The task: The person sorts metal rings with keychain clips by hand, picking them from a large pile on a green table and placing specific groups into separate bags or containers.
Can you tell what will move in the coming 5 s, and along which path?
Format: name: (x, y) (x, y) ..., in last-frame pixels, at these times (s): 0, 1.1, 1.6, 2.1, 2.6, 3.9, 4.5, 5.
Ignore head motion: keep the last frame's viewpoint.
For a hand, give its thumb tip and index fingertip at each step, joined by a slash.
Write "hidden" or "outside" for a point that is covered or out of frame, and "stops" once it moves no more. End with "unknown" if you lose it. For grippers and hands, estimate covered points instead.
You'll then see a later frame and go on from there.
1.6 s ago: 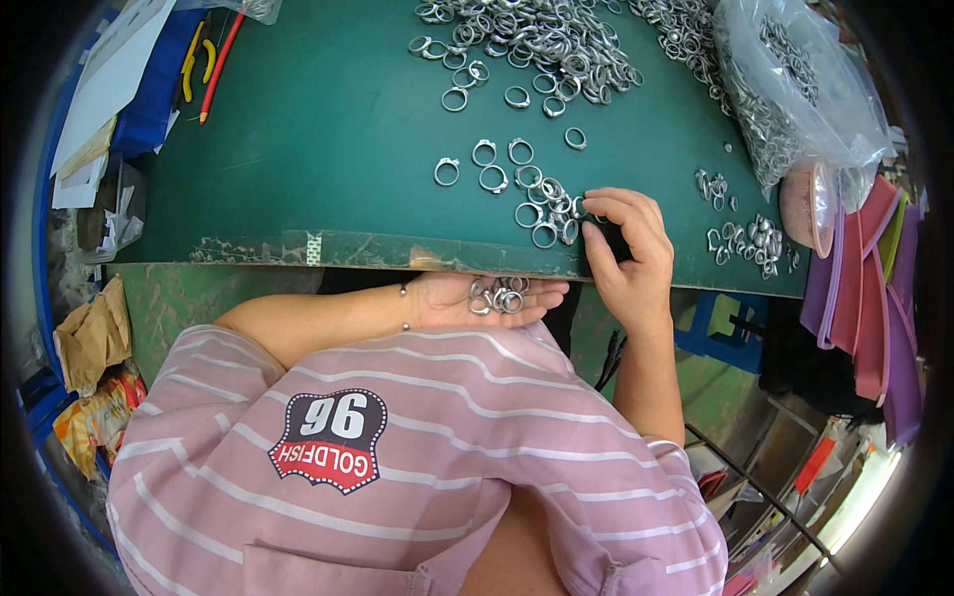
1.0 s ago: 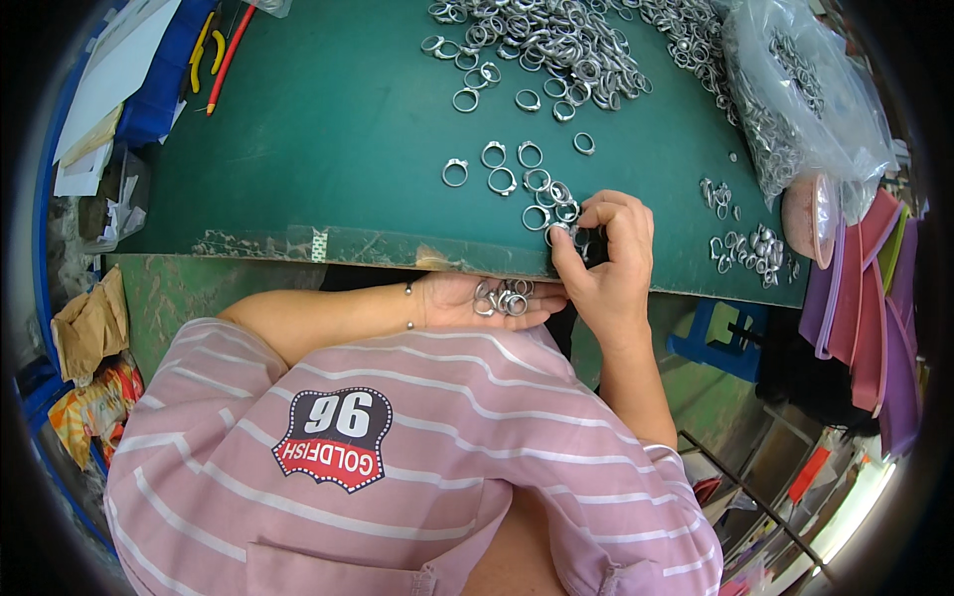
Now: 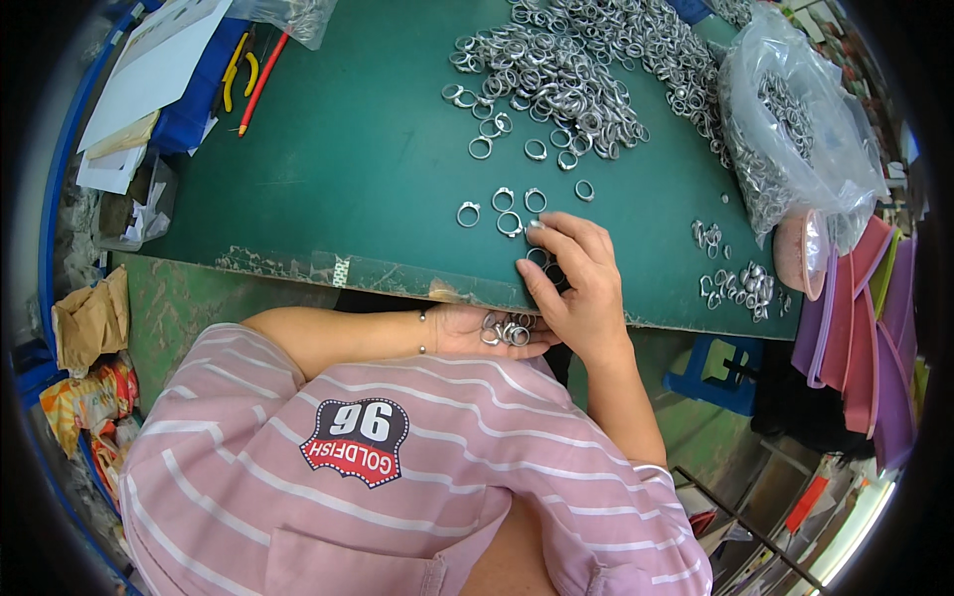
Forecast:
handful of silver rings: (507, 329) (504, 324) (507, 323) (658, 241) (822, 131) hidden hidden hidden
handful of silver rings: hidden hidden hidden hidden hidden (590, 243) (561, 251) (560, 252)
left hand: (527, 288)/(554, 307) (509, 275)/(555, 300) (514, 281)/(557, 304) (514, 297)/(552, 307) (809, 66)/(833, 129) (563, 274)/(570, 274) (549, 294)/(562, 310) (549, 292)/(561, 312)
right hand: (530, 267)/(540, 230) (524, 200)/(531, 157) (517, 169)/(502, 128) (465, 354)/(457, 336) (825, 125)/(830, 118) (617, 261)/(619, 248) (580, 269)/(595, 240) (571, 268)/(582, 254)

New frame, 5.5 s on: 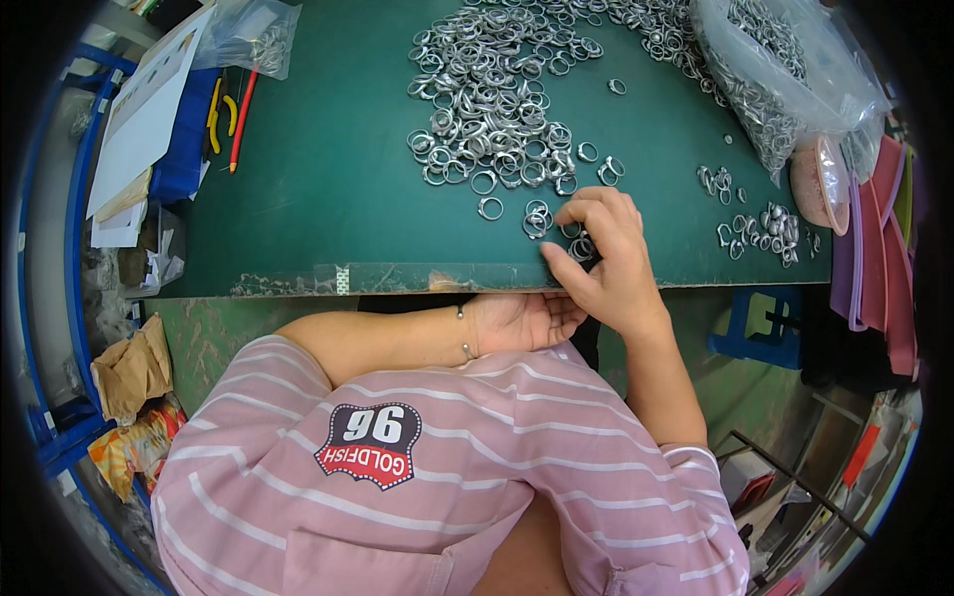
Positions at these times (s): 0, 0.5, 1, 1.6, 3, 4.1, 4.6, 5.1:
handful of silver rings: (558, 228) (496, 213) (533, 312) (534, 313) (535, 308) (537, 309) (526, 310) (511, 314)
left hand: (555, 255)/(581, 278) (542, 253)/(586, 271) (535, 264)/(577, 282) (547, 264)/(583, 283) (545, 263)/(578, 279) (545, 255)/(579, 272) (532, 253)/(570, 265) (523, 266)/(562, 274)
right hand: (550, 248)/(565, 219) (492, 257)/(481, 223) (538, 212)/(520, 176) (631, 240)/(640, 222) (561, 217)/(559, 186) (538, 231)/(537, 205) (494, 259)/(488, 228) (496, 267)/(483, 250)

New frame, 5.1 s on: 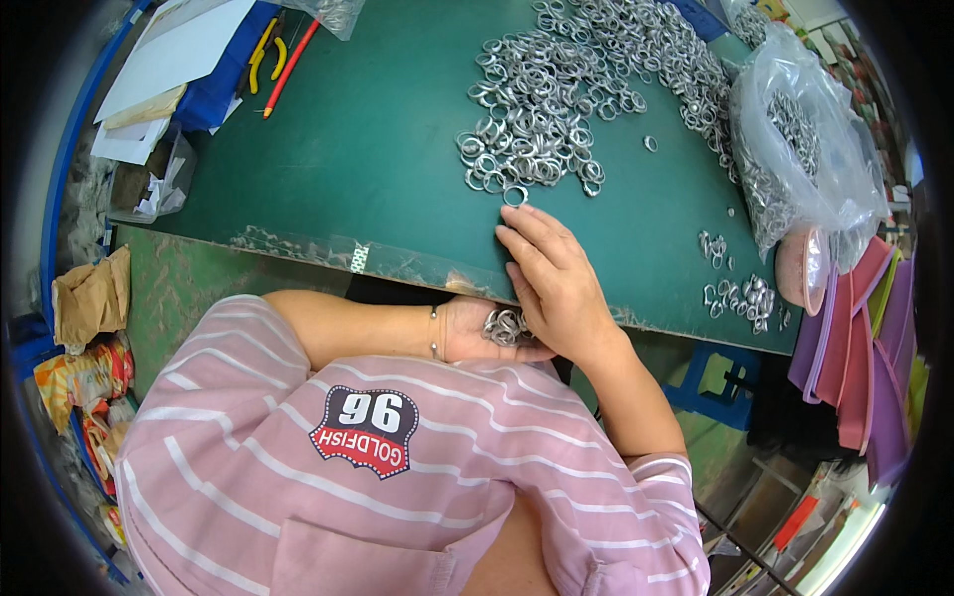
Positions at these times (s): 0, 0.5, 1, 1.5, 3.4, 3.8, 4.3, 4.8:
left hand: (524, 284)/(559, 299) (530, 289)/(566, 312) (531, 291)/(566, 313) (534, 288)/(569, 311) (696, 232)/(720, 267) (790, 78)/(772, 82) (527, 244)/(556, 222) (580, 350)/(587, 350)
right hand: (508, 280)/(502, 261) (483, 218)/(463, 179) (635, 262)/(633, 241) (585, 273)/(602, 249) (664, 277)/(679, 274) (835, 148)/(832, 140) (595, 263)/(594, 232) (607, 270)/(617, 265)

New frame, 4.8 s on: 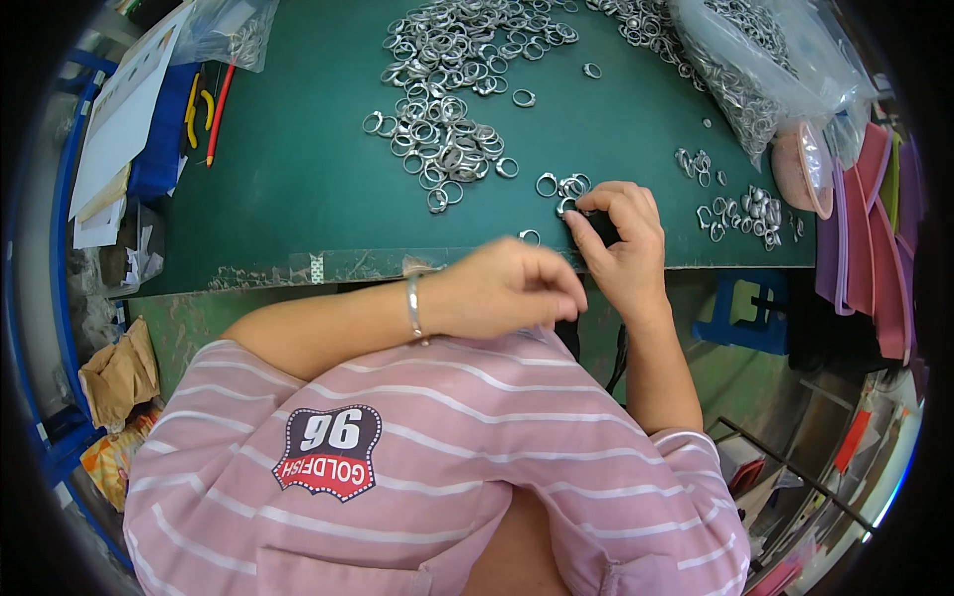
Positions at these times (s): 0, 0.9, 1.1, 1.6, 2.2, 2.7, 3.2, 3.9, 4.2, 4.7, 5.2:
handful of silver rings: (565, 191) (526, 181) (518, 229) (514, 301) (515, 301) (517, 301) (517, 300) (510, 305) (519, 297) (524, 298) (493, 310)
left hand: (566, 307)/(576, 306) (528, 245)/(559, 268) (525, 241)/(561, 261) (526, 256)/(562, 279) (531, 257)/(561, 280) (529, 255)/(563, 279) (531, 255)/(566, 279) (517, 247)/(554, 266) (520, 254)/(558, 275) (528, 254)/(567, 274) (520, 253)/(550, 263)
right hand: (580, 215)/(587, 207) (532, 206)/(528, 180) (517, 250)/(513, 233) (488, 186)/(466, 152) (618, 199)/(622, 170) (558, 204)/(565, 179) (564, 200)/(553, 177) (508, 270)/(495, 248) (526, 161)/(515, 133) (490, 193)/(474, 169) (506, 323)/(490, 320)

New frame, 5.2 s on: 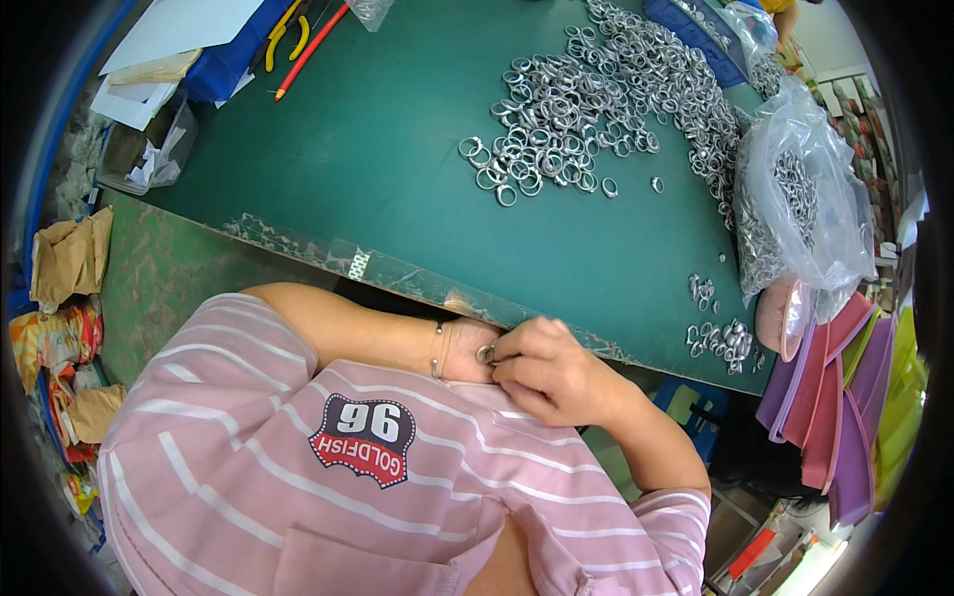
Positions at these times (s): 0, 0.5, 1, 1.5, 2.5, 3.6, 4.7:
handful of silver rings: (489, 355) (513, 355) (515, 354) (515, 353) (510, 354) hidden hidden
left hand: (531, 312)/(556, 332) (533, 324)/(562, 347) (536, 322)/(563, 347) (538, 321)/(565, 345) (541, 320)/(564, 342) (828, 157)/(809, 155) (526, 374)/(535, 367)
right hand: (511, 375)/(502, 369) (533, 258)/(521, 223) (582, 297)/(592, 284) (582, 290)/(587, 269) (542, 347)/(548, 342) (637, 290)/(636, 289) (639, 290)/(640, 293)

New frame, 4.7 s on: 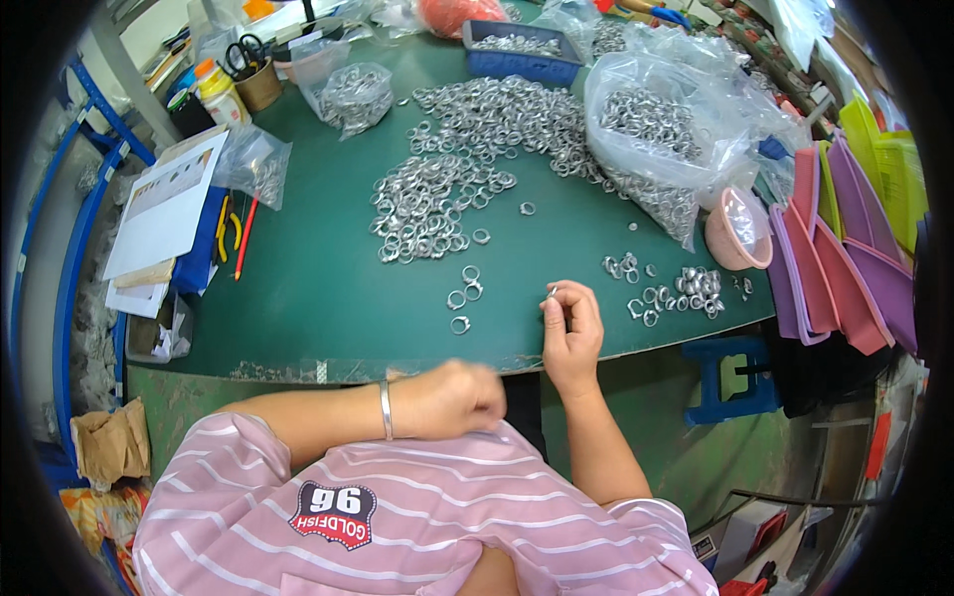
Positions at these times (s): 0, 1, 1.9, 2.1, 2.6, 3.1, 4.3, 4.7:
handful of silver rings: hidden hidden (457, 304) (472, 308) (482, 314) (475, 327) (444, 333) (448, 366)
left hand: (488, 411)/(492, 402) (257, 138)/(256, 132) (438, 311)/(446, 283) (433, 299)/(440, 278) (456, 339)/(463, 330) (494, 398)/(505, 407) (479, 360)/(501, 372) (460, 361)/(493, 364)
right hand: (549, 299)/(552, 301) (482, 295)/(477, 285) (491, 297)/(472, 280) (531, 294)/(522, 280) (510, 322)/(504, 309) (475, 334)/(483, 305) (453, 345)/(448, 327) (451, 423)/(442, 411)

